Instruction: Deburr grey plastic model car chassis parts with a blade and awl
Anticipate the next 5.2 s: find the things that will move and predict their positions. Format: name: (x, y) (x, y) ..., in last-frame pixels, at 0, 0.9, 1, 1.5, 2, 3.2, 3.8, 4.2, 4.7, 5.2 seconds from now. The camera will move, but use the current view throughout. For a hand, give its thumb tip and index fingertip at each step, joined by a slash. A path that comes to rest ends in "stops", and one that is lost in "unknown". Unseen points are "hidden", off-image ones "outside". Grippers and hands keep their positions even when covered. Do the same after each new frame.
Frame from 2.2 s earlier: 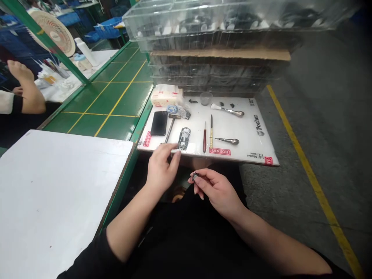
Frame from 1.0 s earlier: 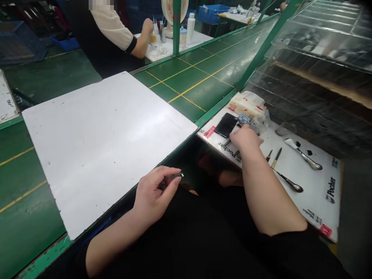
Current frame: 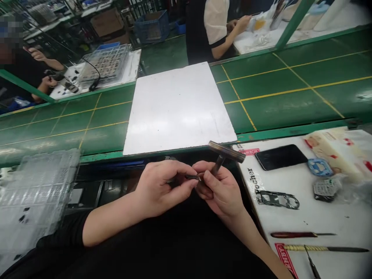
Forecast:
small black plastic part: (194, 177) (165, 166) (156, 163) (116, 167) (118, 161) (121, 161) stops
small metal hammer: (221, 160) (187, 152) (175, 148) (149, 161) (146, 155) hidden (121, 154) (121, 157) stops
left hand: (195, 179)/(195, 176) (168, 167)/(166, 166) (160, 163)/(158, 161) (114, 167)/(117, 166) (119, 162)/(120, 160) (120, 162)/(122, 161) stops
right hand: (204, 171)/(196, 168) (167, 162)/(172, 165) (159, 157)/(166, 160) (148, 167)/(152, 169) (146, 161)/(154, 162) unknown

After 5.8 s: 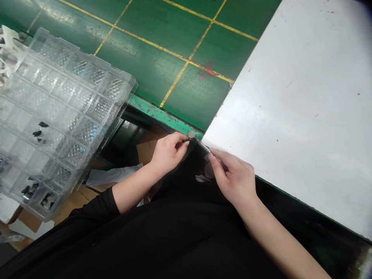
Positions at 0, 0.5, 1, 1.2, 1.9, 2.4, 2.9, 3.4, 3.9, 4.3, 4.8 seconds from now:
small black plastic part: (187, 139) (188, 140) (188, 139) (187, 139) (250, 178) (349, 238) outside outside hidden hidden hidden
small metal hammer: (201, 143) (201, 144) (200, 144) (202, 144) outside outside outside stops
right hand: (212, 156)/(208, 150) (212, 155)/(209, 150) (212, 156)/(208, 150) (213, 155)/(209, 150) outside outside outside outside unknown

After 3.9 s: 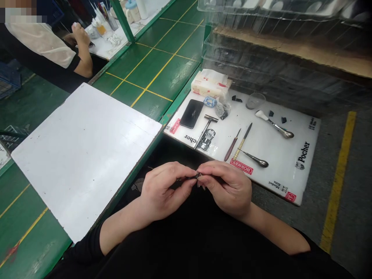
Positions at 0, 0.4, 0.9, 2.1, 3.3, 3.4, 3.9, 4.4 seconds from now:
grey model car chassis: (207, 139) (207, 139) (207, 139) (207, 139) (214, 137) (214, 137) (210, 142) (179, 166)
small black plastic part: (196, 177) (197, 179) (200, 182) (216, 186) (257, 179) (254, 178) (246, 168) (197, 168)
left hand: (195, 178)/(198, 177) (195, 183)/(198, 179) (198, 185)/(200, 182) (213, 188)/(219, 186) (210, 143)/(213, 133) (210, 143)/(214, 132) (213, 141)/(211, 135) (188, 172)/(183, 156)
right hand: (198, 175)/(195, 174) (201, 178)/(199, 174) (201, 187)/(202, 178) (220, 188)/(219, 183) (265, 177)/(255, 175) (262, 175)/(253, 172) (243, 172)/(241, 165) (196, 170)/(195, 167)

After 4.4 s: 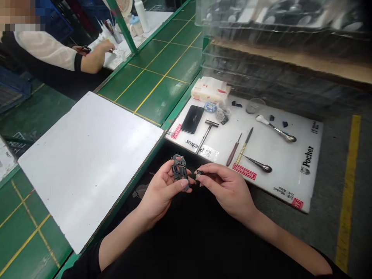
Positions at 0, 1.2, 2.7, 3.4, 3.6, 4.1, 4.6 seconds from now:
grey model car chassis: (180, 172) (172, 183) (177, 187) (175, 178) (177, 180) (179, 182) (180, 187)
small black plastic part: (198, 174) (179, 174) hidden hidden hidden hidden hidden
silver-handled awl: (261, 166) (261, 166) (261, 166) (261, 168) (269, 168) (262, 175) (249, 189)
left hand: (190, 178)/(185, 162) (167, 192)/(166, 180) (174, 192)/(182, 177) (172, 181)/(179, 166) (175, 182)/(182, 167) (175, 187)/(185, 167) (176, 195)/(185, 176)
right hand: (198, 176)/(196, 173) (182, 177)/(173, 177) (184, 179)/(182, 186) (249, 166)/(250, 168) (262, 170)/(265, 164) unknown

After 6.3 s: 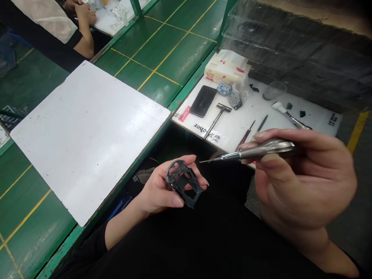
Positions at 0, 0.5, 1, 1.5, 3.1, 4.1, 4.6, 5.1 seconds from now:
grey model car chassis: (184, 183) (185, 203) (186, 202) (186, 196) (183, 182) (171, 148) (166, 148) (167, 150)
silver-handled awl: (259, 151) (243, 153) (242, 151) (242, 149) (242, 147) (232, 159) (227, 165) hidden
left hand: (186, 201)/(193, 157) (182, 237)/(201, 165) (182, 233)/(203, 164) (185, 228)/(193, 153) (181, 205)/(190, 146) (175, 156)/(171, 163) (185, 172)/(178, 163) (185, 174)/(180, 169)
right hand: (251, 157)/(281, 134) (247, 147)/(254, 137) (243, 146)/(251, 135) (245, 146)/(255, 136) (237, 150)/(260, 134) unknown

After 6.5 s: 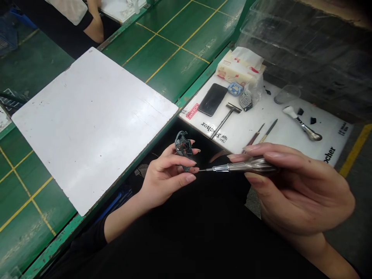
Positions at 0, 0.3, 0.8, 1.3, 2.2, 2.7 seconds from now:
grey model car chassis: (184, 149) (186, 150) (185, 150) (185, 150) (193, 165) (196, 165)
silver-handled awl: (244, 166) (243, 165) (239, 175) (237, 172) (249, 162) (250, 163)
left hand: (196, 178)/(195, 165) (200, 179)/(199, 173) (199, 176)/(199, 171) (199, 183)/(197, 169) (196, 182)/(185, 161) (200, 185)/(191, 157)
right hand: (237, 175)/(269, 155) (236, 177)/(264, 154) (236, 184)/(253, 174) (235, 179)/(253, 169) (236, 171)/(272, 160) (236, 173)/(277, 160)

